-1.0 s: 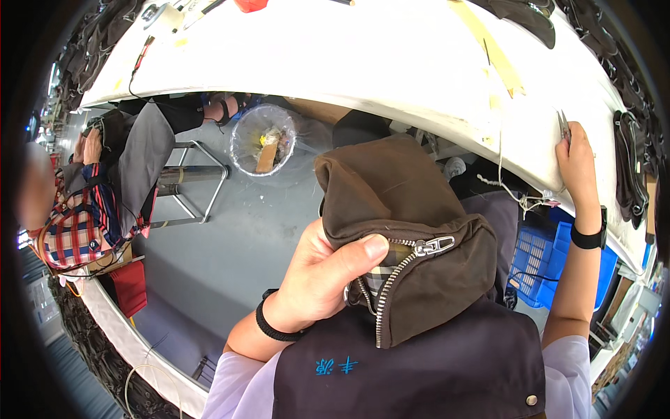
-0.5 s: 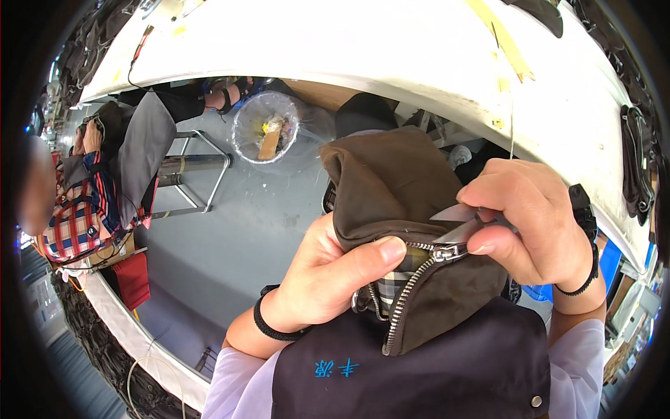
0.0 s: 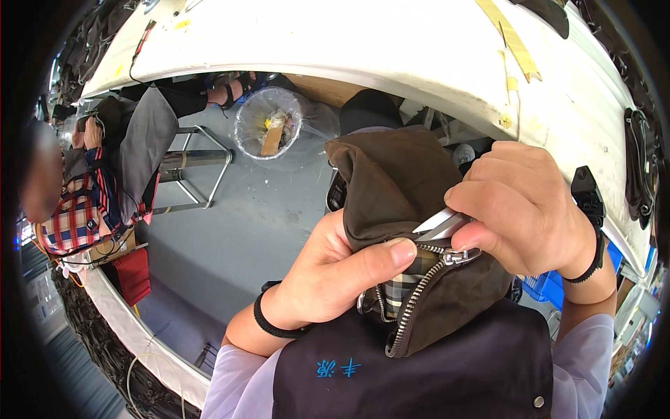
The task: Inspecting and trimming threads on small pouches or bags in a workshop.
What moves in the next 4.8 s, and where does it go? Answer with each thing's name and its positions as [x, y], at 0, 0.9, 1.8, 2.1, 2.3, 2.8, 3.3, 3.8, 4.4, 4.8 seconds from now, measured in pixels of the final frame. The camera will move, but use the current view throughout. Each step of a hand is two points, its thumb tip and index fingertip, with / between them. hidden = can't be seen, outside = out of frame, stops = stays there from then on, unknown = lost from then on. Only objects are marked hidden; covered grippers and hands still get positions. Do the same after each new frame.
metal thread snips: [447, 223] [461, 217] [486, 214] [503, 215] [470, 227] [450, 225] [453, 236] [505, 199] [566, 94] hidden
left hand: [406, 243]/[424, 238] [405, 249]/[422, 240] [399, 239]/[421, 211] [400, 246]/[417, 219] [396, 249]/[419, 225] [393, 244]/[417, 214] [397, 250]/[420, 224] [389, 253]/[411, 219] [386, 260]/[396, 214] [390, 260]/[409, 227]
right hand: [449, 254]/[458, 200] [460, 241]/[463, 209] [459, 208]/[471, 209] [498, 273]/[479, 198] [472, 264]/[473, 209] [450, 255]/[460, 210] [450, 263]/[463, 216] [509, 212]/[488, 194] [560, 93]/[561, 75] [534, 88]/[512, 59]

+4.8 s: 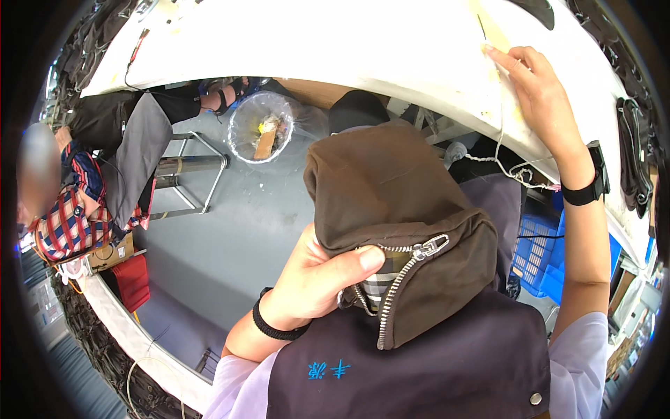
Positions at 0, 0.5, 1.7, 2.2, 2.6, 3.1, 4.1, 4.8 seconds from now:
brown zippered fabric pouch: [398, 226] [400, 227] [390, 222] [389, 219] [390, 219] [390, 219] [387, 213] [391, 218]
corded pen-shaped thread burner: [492, 57] [532, 85] [468, 310] [466, 307] [466, 309] [465, 308] [470, 297] [532, 223]
left hand: [370, 252]/[388, 218] [376, 254]/[396, 220] [387, 250]/[406, 226] [383, 247]/[400, 227] [387, 250]/[404, 230] [388, 249]/[402, 229] [387, 248]/[398, 228] [382, 262]/[400, 222]
right hand: [518, 77]/[493, 49] [522, 73]/[512, 57] [444, 300]/[452, 280] [441, 302]/[450, 282] [442, 293]/[450, 280] [441, 295]/[450, 281] [445, 288]/[449, 273] [529, 224]/[500, 205]

